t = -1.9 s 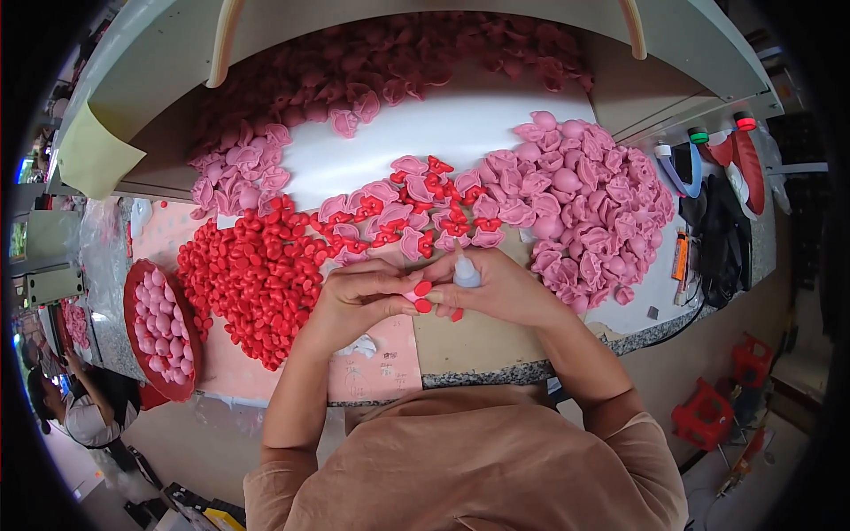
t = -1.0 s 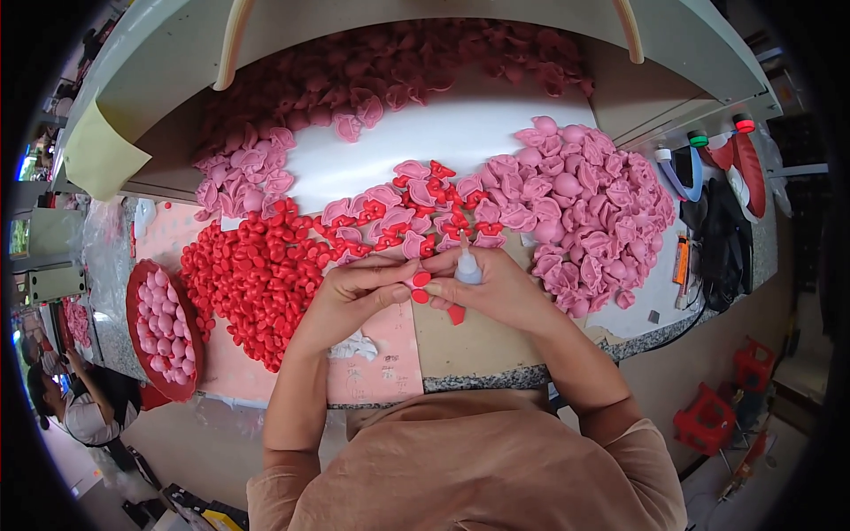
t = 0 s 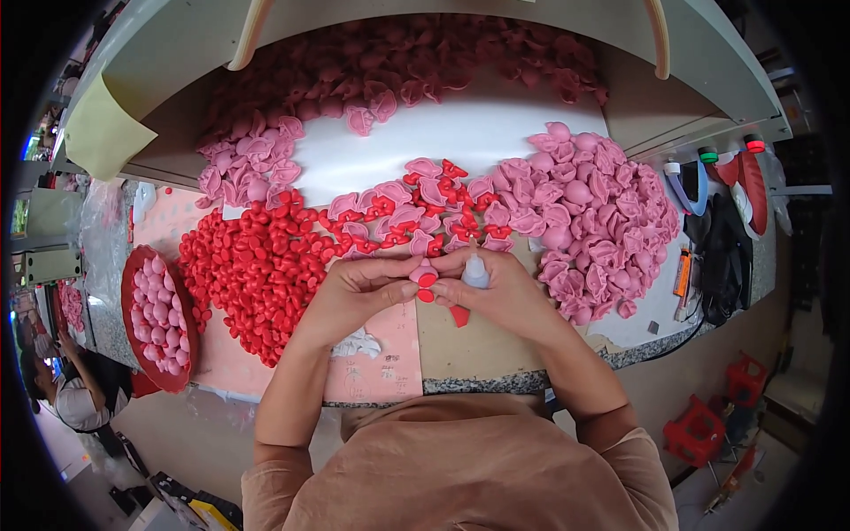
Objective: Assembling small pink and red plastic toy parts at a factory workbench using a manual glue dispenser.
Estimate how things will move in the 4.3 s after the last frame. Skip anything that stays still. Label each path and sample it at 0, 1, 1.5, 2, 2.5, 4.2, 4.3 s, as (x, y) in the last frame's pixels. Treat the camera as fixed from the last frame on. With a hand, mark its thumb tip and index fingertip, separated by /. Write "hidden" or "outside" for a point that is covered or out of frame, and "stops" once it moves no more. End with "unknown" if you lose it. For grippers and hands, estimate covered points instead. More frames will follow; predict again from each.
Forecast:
pink toy body with red feet: (425, 280) (431, 268) (311, 213) (327, 213) hidden (397, 253) (398, 253)
small translucent glue bottle: (475, 271) (483, 261) (446, 331) (422, 332) (443, 285) (453, 274) (453, 274)
crumpled white tissue: (357, 344) (357, 344) (357, 344) (368, 314) (371, 257) (409, 308) (409, 308)
left hand: (410, 290)/(419, 258) (417, 278)/(425, 245) (318, 240)/(311, 186) (338, 242)/(316, 186) (389, 269)/(374, 211) (403, 279)/(396, 218) (404, 278)/(396, 219)
right hand: (442, 287)/(433, 271) (444, 273)/(437, 255) (422, 327)/(411, 309) (406, 332)/(381, 309) (412, 273)/(389, 244) (421, 267)/(416, 238) (421, 267)/(415, 238)

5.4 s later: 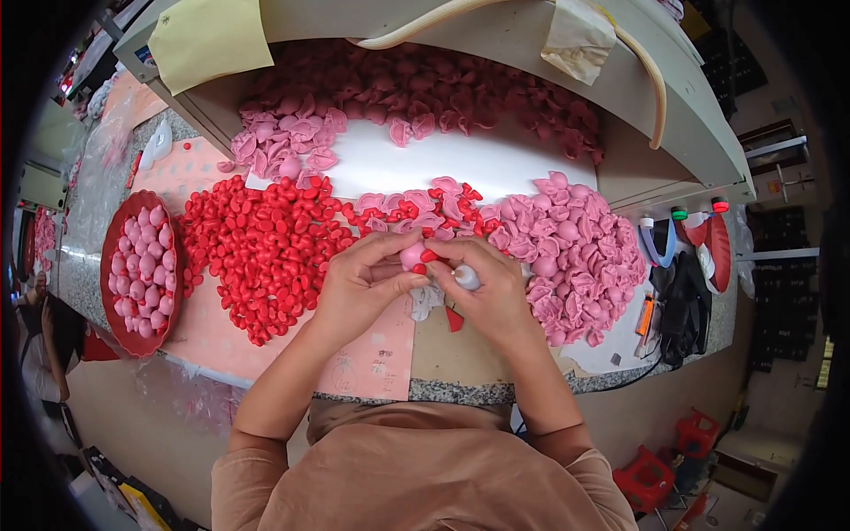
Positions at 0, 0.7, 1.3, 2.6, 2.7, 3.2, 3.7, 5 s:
small translucent glue bottle: (466, 277) (467, 272) (461, 280) (480, 266) (484, 265) (471, 264) stops
left hand: (417, 279)/(420, 230) (419, 278)/(421, 231) (412, 272)/(412, 226) (409, 261)/(414, 227) (417, 269)/(418, 229) (429, 285)/(429, 238) (425, 288)/(431, 246) (406, 266)/(416, 248)
right hand: (437, 268)/(438, 248) (437, 268)/(439, 245) (427, 281)/(429, 230) (438, 272)/(440, 241) (443, 264)/(444, 237) (437, 269)/(430, 240) stops

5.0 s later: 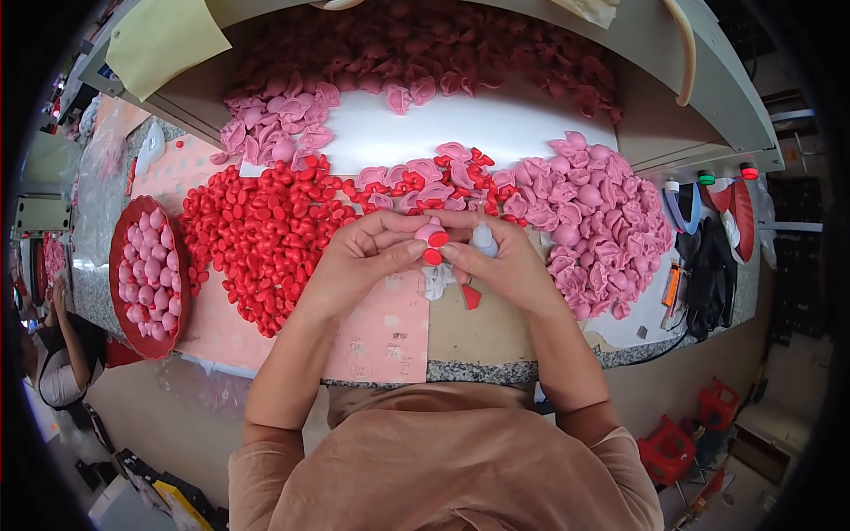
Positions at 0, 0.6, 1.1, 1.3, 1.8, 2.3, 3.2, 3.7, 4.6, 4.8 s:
small translucent glue bottle: (483, 239) (484, 240) (492, 241) (495, 245) (494, 252) (489, 255) (478, 254) stops
left hand: (414, 243)/(424, 222) (416, 248)/(427, 226) (422, 247)/(431, 223) (425, 252)/(435, 228) (426, 255)/(434, 231) (423, 253)/(430, 233) (417, 252)/(425, 229) (418, 251)/(424, 230) (424, 257)/(428, 232) (431, 258)/(430, 222)
right hand: (446, 250)/(436, 218) (448, 251)/(438, 222) (456, 250)/(446, 213) (459, 256)/(449, 219) (461, 260)/(450, 222) (456, 259)/(445, 224) (450, 256)/(440, 224) (452, 258)/(441, 225) (451, 258)/(441, 223) (450, 251)/(444, 217)

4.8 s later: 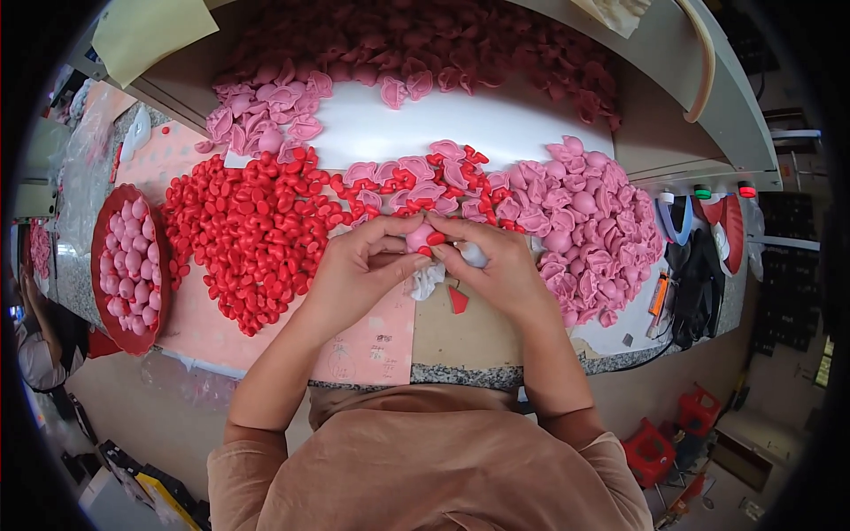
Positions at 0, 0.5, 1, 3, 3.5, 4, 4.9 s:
small translucent glue bottle: (471, 255) (469, 259) hidden (466, 261) (467, 254) (492, 240) (478, 242)
left hand: (419, 260)/(420, 222) (419, 263)/(419, 224) (421, 264)/(419, 225) (420, 262)/(417, 223) (416, 255)/(416, 217) (415, 259)/(417, 221) (409, 245)/(413, 219)

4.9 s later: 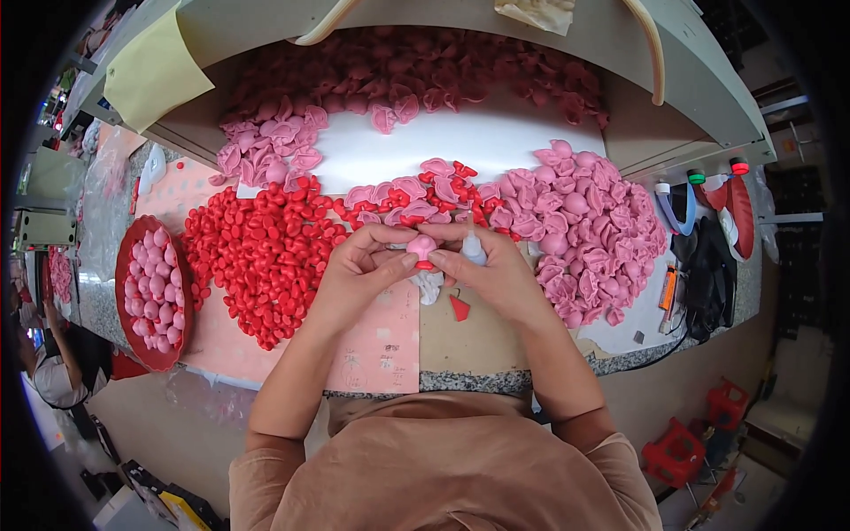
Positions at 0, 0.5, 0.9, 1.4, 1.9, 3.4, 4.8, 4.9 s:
small translucent glue bottle: (473, 251) (472, 249) (500, 256) (510, 219) (516, 223) (500, 224) stops
left hand: (408, 258)/(410, 234) (413, 261)/(415, 234) (417, 270)/(411, 224) (415, 268)/(412, 227) (417, 268)/(415, 230) (424, 272)/(430, 235) stops
right hand: (436, 258)/(427, 233) (435, 259)/(426, 234) (496, 217)/(474, 225) (503, 224)/(498, 208) (533, 209)/(514, 214) (494, 213)/(497, 220) (483, 230)/(496, 226) (483, 230)/(496, 226)

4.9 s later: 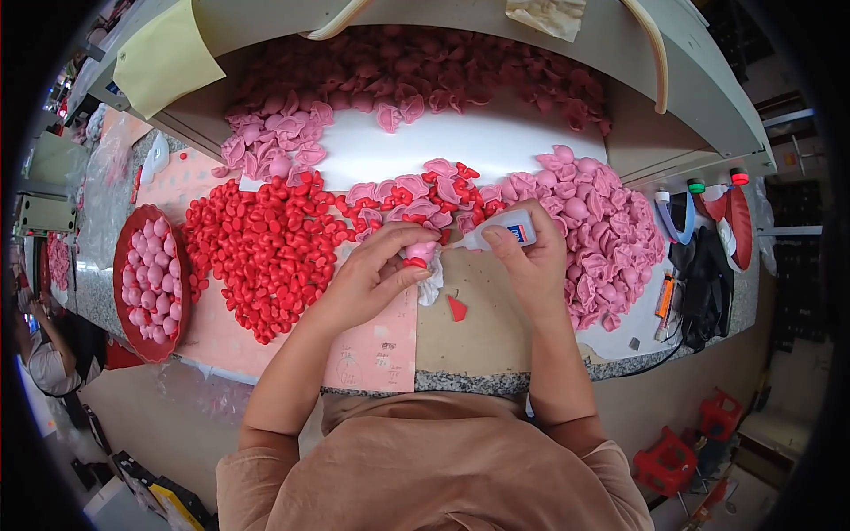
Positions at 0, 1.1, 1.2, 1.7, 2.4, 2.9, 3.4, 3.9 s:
small translucent glue bottle: (501, 232) (499, 233) (500, 233) (499, 233) (499, 233) (527, 220) (517, 232) (469, 249)
right hand: (484, 232)/(496, 228) (483, 233)/(494, 227) (484, 234)/(495, 227) (483, 234)/(495, 227) (481, 234)/(493, 227) (535, 208)/(523, 216) (486, 228)/(492, 218) (437, 253)/(420, 241)

